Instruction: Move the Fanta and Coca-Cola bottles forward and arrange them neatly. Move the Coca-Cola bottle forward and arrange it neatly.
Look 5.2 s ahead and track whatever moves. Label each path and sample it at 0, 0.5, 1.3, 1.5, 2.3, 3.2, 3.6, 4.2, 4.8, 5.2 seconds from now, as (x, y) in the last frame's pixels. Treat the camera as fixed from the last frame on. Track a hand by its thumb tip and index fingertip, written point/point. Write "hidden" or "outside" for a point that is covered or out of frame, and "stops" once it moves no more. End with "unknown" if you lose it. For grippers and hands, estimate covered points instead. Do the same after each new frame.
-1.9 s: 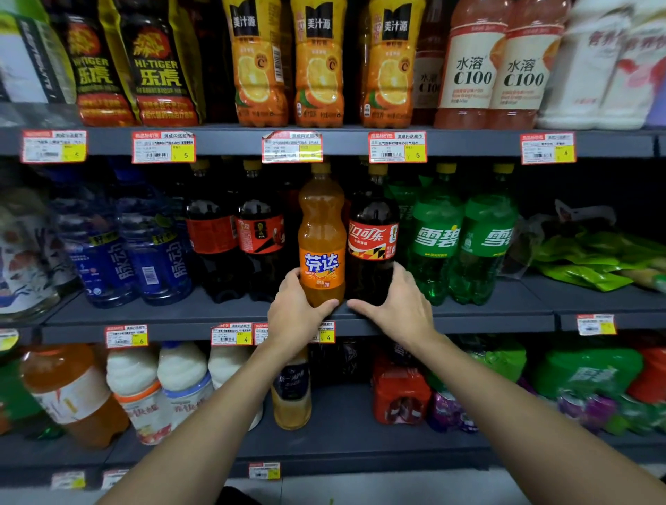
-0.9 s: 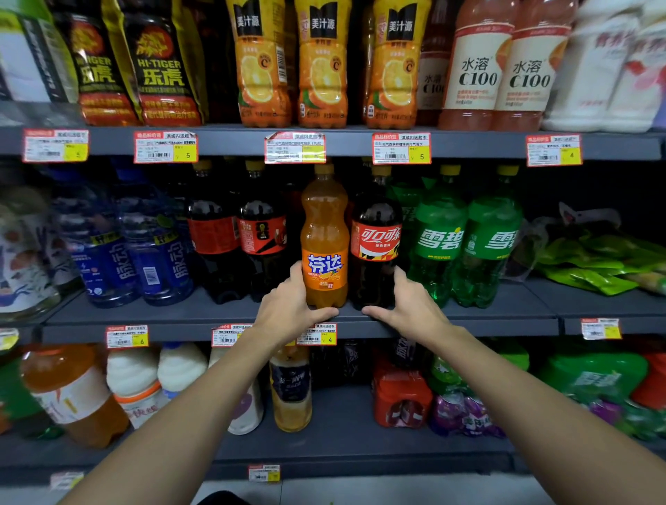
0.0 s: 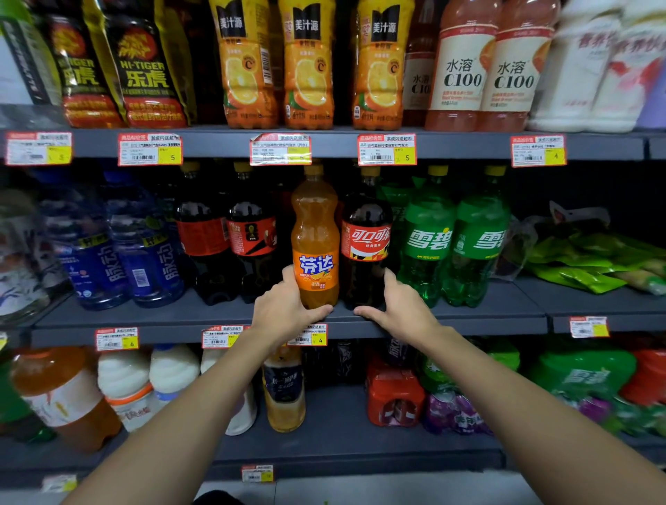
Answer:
Coca-Cola bottle with black lettering: (203, 235) (203, 235) (203, 235) (203, 235) (203, 235) (204, 239) (203, 241) (197, 245) (198, 243) (193, 244)
left hand: (332, 304)/(296, 270) (334, 307)/(297, 270) (324, 310)/(298, 270) (323, 309)/(297, 269) (219, 286)/(187, 274) (219, 292)/(182, 276) (217, 297)/(187, 275) (222, 297)/(192, 279) (221, 293)/(184, 273) (218, 298)/(193, 269)
right hand: (354, 308)/(378, 272) (355, 306)/(378, 273) (355, 310)/(378, 273) (355, 310)/(379, 270) (240, 303)/(272, 277) (241, 298)/(281, 281) (236, 305)/(277, 277) (231, 302)/(272, 277) (229, 300)/(274, 269) (233, 301)/(274, 269)

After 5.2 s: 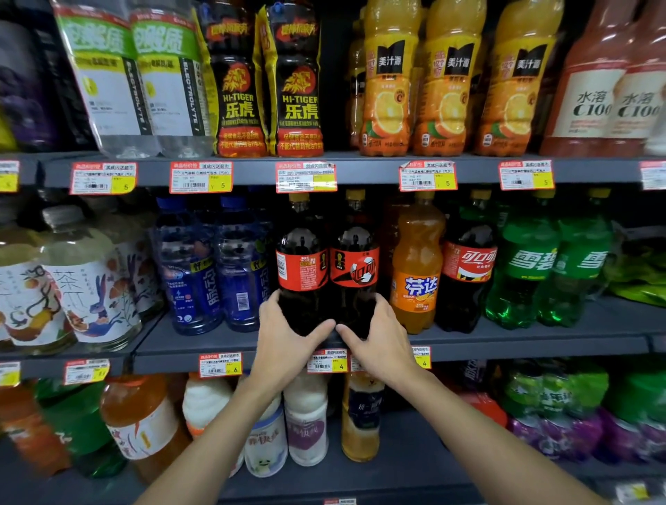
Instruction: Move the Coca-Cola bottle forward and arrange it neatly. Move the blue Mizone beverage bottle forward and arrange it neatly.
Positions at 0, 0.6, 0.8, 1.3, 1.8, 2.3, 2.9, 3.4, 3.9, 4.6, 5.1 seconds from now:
left hand: (328, 322)/(296, 292) (325, 328)/(288, 296) (315, 330)/(293, 291) (314, 337)/(296, 294) (317, 337)/(294, 297) (316, 334)/(293, 296) (288, 319)/(268, 297) (214, 313)/(184, 284) (215, 314)/(162, 295) (205, 327)/(165, 292) (204, 329)/(175, 293)
right hand: (339, 324)/(370, 291) (337, 327)/(373, 290) (332, 327)/(372, 292) (344, 334)/(373, 288) (344, 331)/(372, 291) (348, 329)/(372, 289) (341, 314)/(379, 293) (226, 324)/(259, 292) (225, 313)/(267, 300) (221, 333)/(259, 303) (224, 329)/(261, 297)

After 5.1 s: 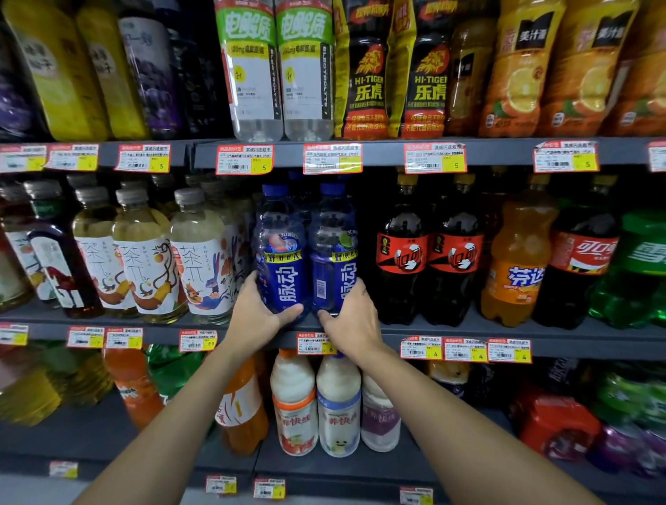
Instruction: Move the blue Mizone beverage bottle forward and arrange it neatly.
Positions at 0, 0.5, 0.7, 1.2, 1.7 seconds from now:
left hand: (301, 309)/(272, 274) (296, 324)/(266, 267) (295, 323)/(266, 269) (291, 324)/(266, 268) (289, 325)/(268, 270)
right hand: (320, 310)/(352, 282) (318, 316)/(358, 281) (318, 315)/(353, 294) (324, 317)/(354, 295) (323, 318)/(357, 301)

